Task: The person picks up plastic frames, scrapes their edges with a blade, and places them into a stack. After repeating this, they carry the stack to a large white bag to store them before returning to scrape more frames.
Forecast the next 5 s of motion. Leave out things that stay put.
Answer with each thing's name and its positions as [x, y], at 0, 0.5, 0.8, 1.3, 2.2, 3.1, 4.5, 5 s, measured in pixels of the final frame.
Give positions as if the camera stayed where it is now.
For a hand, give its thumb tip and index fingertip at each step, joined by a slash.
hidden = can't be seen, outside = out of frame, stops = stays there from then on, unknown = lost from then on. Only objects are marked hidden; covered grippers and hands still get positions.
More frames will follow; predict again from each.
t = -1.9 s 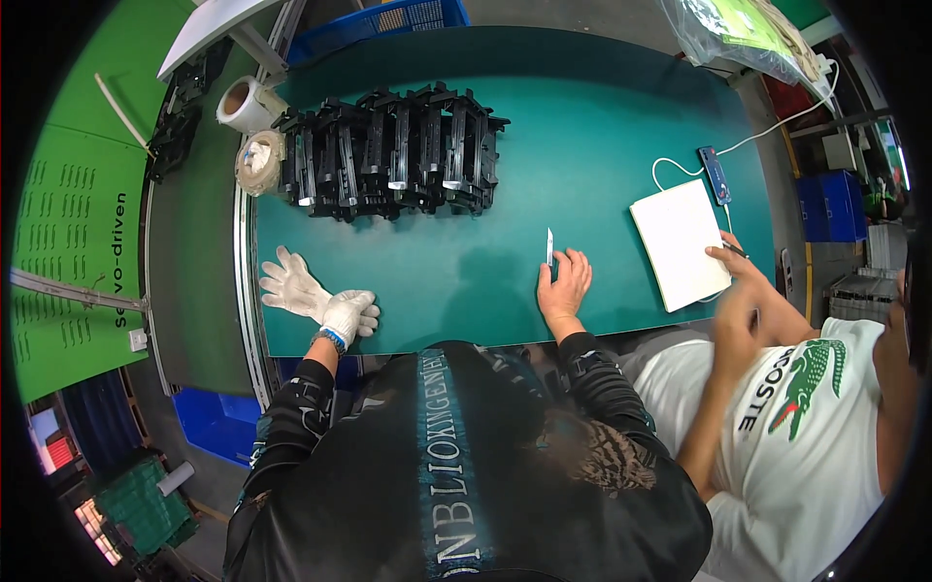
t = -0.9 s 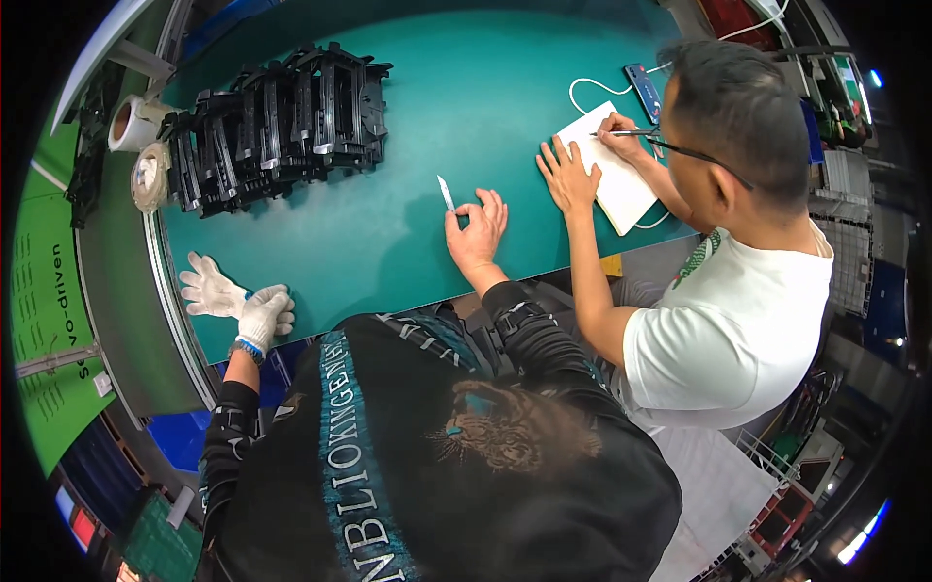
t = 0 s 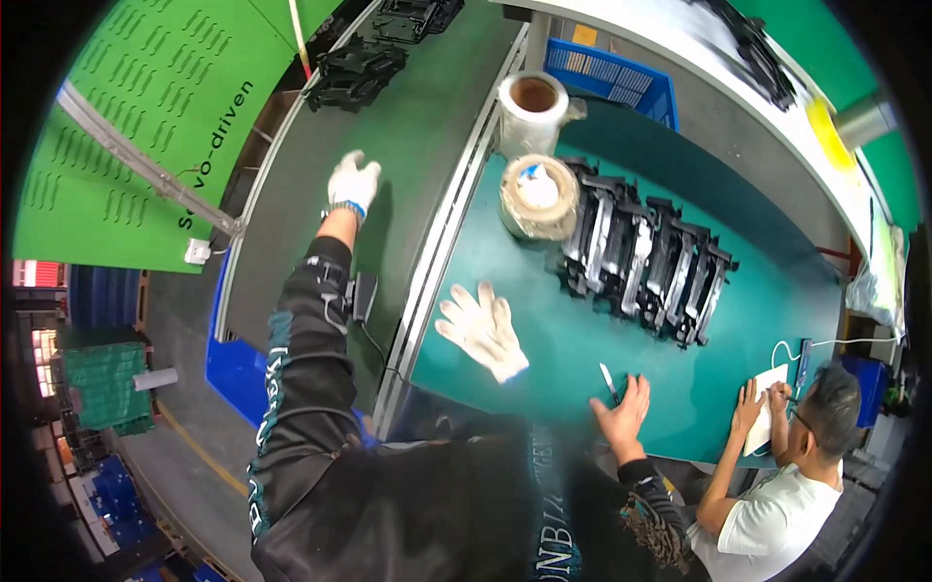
black plastic frame: [354, 76] [358, 76] [357, 94] [377, 221] [347, 217] [540, 366] [546, 370] [531, 344]
small metal blade: [607, 380] [607, 380] [607, 380] [607, 380] [607, 380] [642, 395] [637, 392] [632, 387]
left hand: [375, 165]/[356, 152] [373, 91]/[361, 64] [360, 123]/[361, 97] [346, 232]/[346, 208] [336, 204]/[326, 206] [528, 321]/[548, 321] [534, 357]/[522, 328] [498, 333]/[482, 297]
right hand: [598, 401]/[627, 380] [588, 414]/[624, 378] [586, 412]/[628, 377] [589, 403]/[630, 369] [594, 397]/[624, 370] [643, 407]/[642, 396] [653, 401]/[654, 382] [637, 399]/[635, 383]

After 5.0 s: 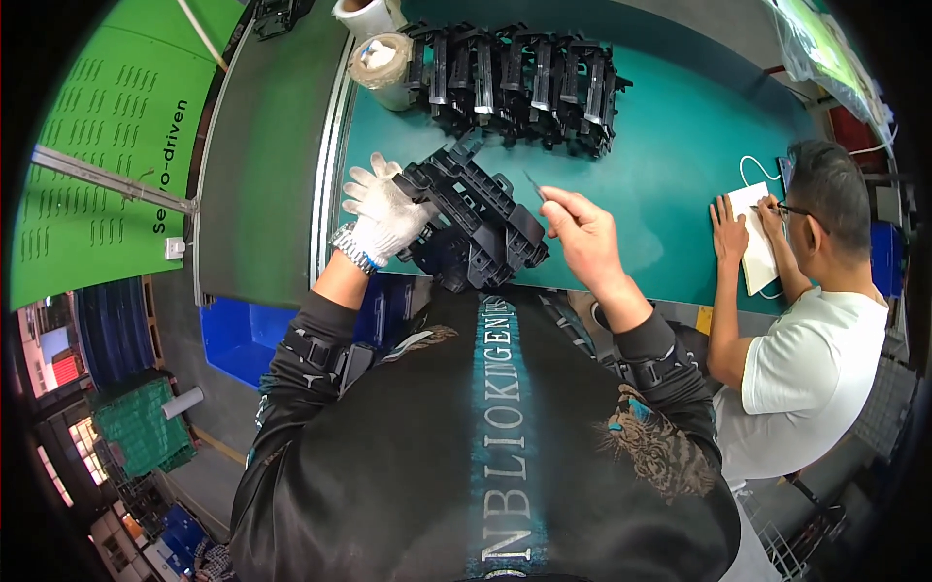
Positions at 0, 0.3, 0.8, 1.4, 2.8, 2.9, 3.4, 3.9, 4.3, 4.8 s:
black plastic frame: [469, 218] [473, 225] [469, 220] [469, 191] [361, 160] [363, 159] [375, 158] [378, 153] stops
small metal blade: [536, 188] [515, 178] [539, 174] [555, 186] [420, 187] [423, 186] [436, 182] [445, 181] [453, 181] [453, 182]
left hand: [420, 207]/[391, 176] [432, 216]/[405, 182] [433, 212]/[394, 176] [445, 192]/[393, 171] [345, 176]/[371, 158] [351, 173]/[375, 157] [361, 171]/[381, 158] [361, 170]/[384, 155] [371, 174]/[389, 163] [372, 167]/[388, 155]
right hand: [548, 200]/[542, 186] [535, 192]/[529, 175] [550, 196]/[546, 180] [529, 201]/[539, 173] [457, 182]/[441, 172] [459, 181]/[444, 171] [476, 181]/[462, 169] [480, 185]/[479, 179] [479, 184]/[477, 178] [487, 183]/[482, 174]

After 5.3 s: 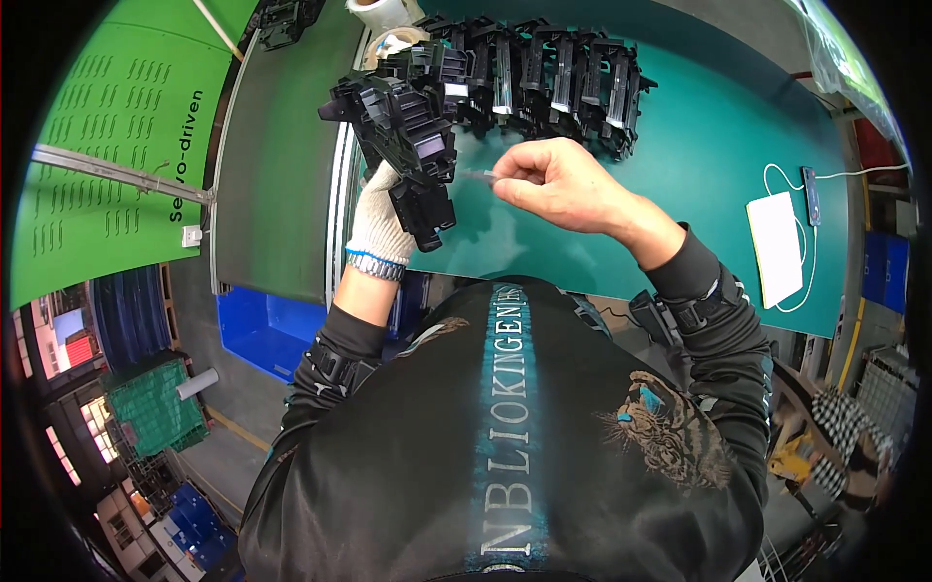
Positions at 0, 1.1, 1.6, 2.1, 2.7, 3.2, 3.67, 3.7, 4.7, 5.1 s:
black plastic frame: [403, 138] [418, 111] [419, 108] [404, 114] [417, 115] [419, 115] [419, 111] stops
small metal blade: [479, 176] [494, 147] [501, 153] [491, 168] [496, 163] [495, 164] [495, 164] [495, 163] [501, 162] [495, 156]
left hand: [395, 148]/[409, 138] [402, 129]/[427, 115] [406, 126]/[428, 116] [396, 136]/[415, 124] [400, 136]/[428, 117] [406, 130]/[432, 115] [408, 126]/[427, 119] [408, 125]/[428, 117] [414, 129]/[442, 112] [412, 127]/[433, 117]
right hand: [494, 192]/[497, 193] [525, 160]/[524, 151] [528, 169]/[541, 175] [516, 180]/[513, 183] [517, 176]/[514, 180] [508, 174]/[499, 177] [509, 173]/[505, 187] [509, 173]/[507, 186] [514, 169]/[520, 175] [519, 168]/[522, 160]

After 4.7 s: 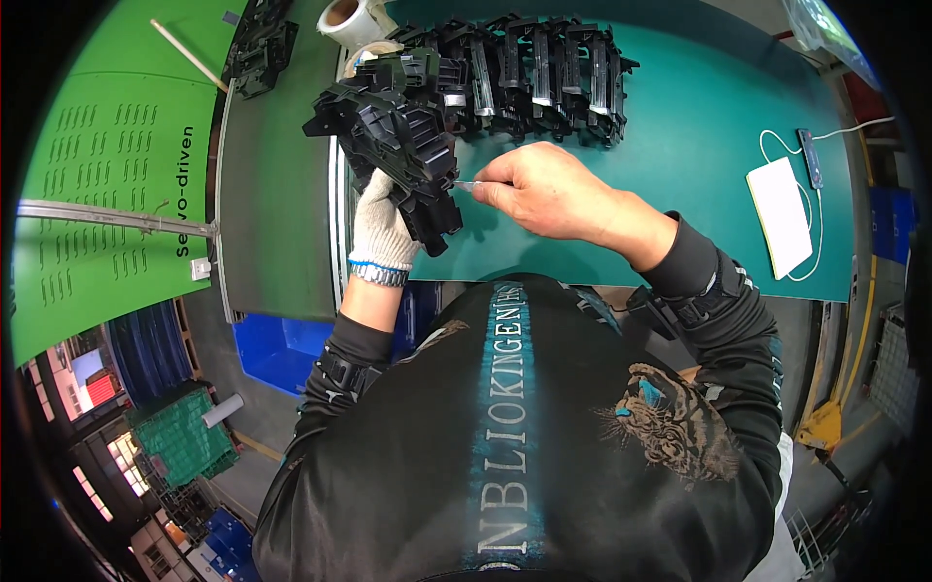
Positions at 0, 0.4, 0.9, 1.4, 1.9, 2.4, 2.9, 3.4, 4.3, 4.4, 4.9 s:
black plastic frame: [396, 143] [390, 140] [391, 142] [392, 142] [395, 140] [392, 141] [403, 138] [391, 140] [398, 153] [417, 148] [458, 125]
small metal blade: [466, 185] [459, 181] [463, 182] [460, 178] [468, 177] [496, 176] [492, 152] [568, 172] [586, 194] [588, 197] [597, 208]
left hand: [382, 162]/[407, 141] [381, 160]/[400, 145] [380, 160]/[403, 145] [381, 161]/[401, 148] [384, 158]/[404, 145] [382, 161]/[405, 146] [396, 159]/[419, 147] [385, 164]/[399, 155] [390, 172]/[409, 163] [398, 172]/[411, 158] [425, 151]/[419, 121]
right hand: [478, 191]/[488, 193] [482, 189]/[486, 179] [478, 195]/[483, 187] [477, 192]/[485, 184] [480, 191]/[489, 181] [465, 201]/[472, 198] [463, 181]/[462, 178] [573, 188]/[568, 164] [538, 166]/[529, 147] [530, 161]/[514, 128] [522, 199]/[550, 117]

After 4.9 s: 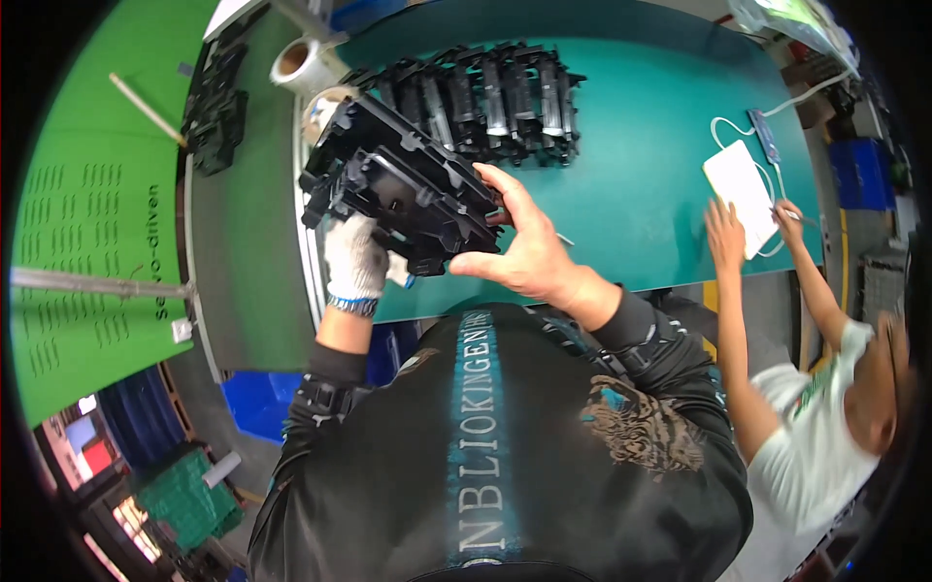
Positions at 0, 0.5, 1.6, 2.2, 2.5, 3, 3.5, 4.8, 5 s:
black plastic frame: [405, 182] [604, 143] [593, 100] [564, 105] stops
black plastic frame: [217, 132] [217, 132] [217, 132] [217, 132] [217, 132] [201, 180] [211, 180] [224, 217] [227, 250]
small metal blade: [565, 239] [565, 239] [565, 239] [565, 239] [565, 239] [565, 239] [565, 239] [506, 225] [488, 238]
left hand: [378, 208]/[371, 179] [578, 151]/[576, 110] [577, 94]/[565, 82] [312, 231]/[304, 227] [246, 167]/[234, 162] [259, 187]/[256, 189] [243, 196]/[246, 177] [247, 192]/[261, 174] [263, 215]/[273, 195]
right hand: [464, 248]/[483, 168] [638, 166]/[623, 157] [599, 111]/[605, 112] [591, 228]/[601, 218] [522, 256]/[542, 226] [512, 258]/[532, 226] [510, 249]/[531, 217] [511, 230]/[509, 222] [497, 245]/[495, 237]

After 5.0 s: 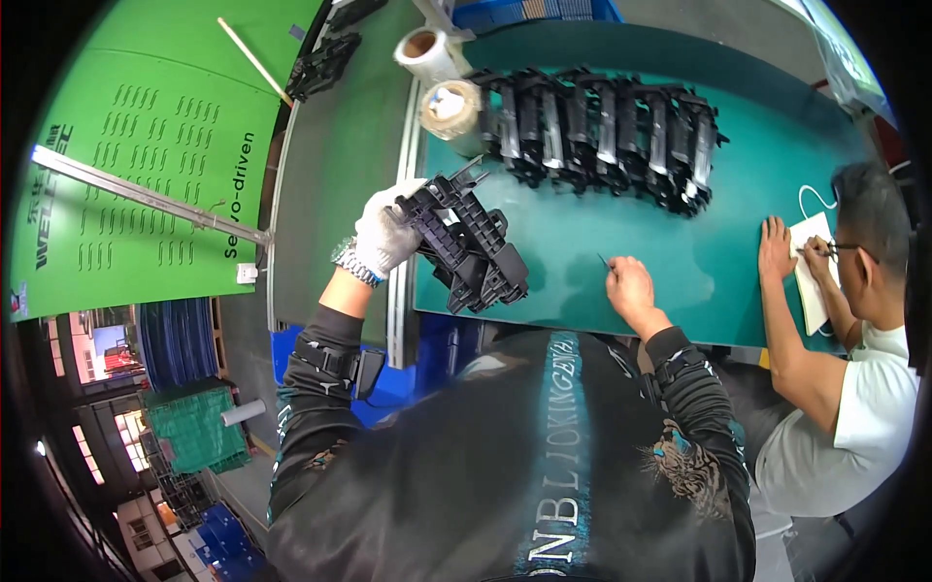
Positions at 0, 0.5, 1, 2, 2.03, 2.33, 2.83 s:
black plastic frame: [463, 242] [560, 253] [568, 264] [578, 245] [578, 246] [564, 251] [521, 258]
small metal blade: [604, 262] [633, 260] [638, 255] [640, 269] [639, 270] [636, 269] [617, 274]
left hand: [426, 198]/[434, 179] [527, 239]/[501, 216] [525, 248]/[520, 227] [566, 225]/[552, 213] [568, 227]/[554, 215] [547, 240]/[535, 224] [504, 268]/[516, 254]
right hand: [617, 272]/[616, 264] [638, 274]/[636, 268] [642, 268]/[640, 259] [643, 279]/[641, 272] [641, 280]/[639, 274] [638, 281]/[636, 274] [619, 286]/[616, 278]

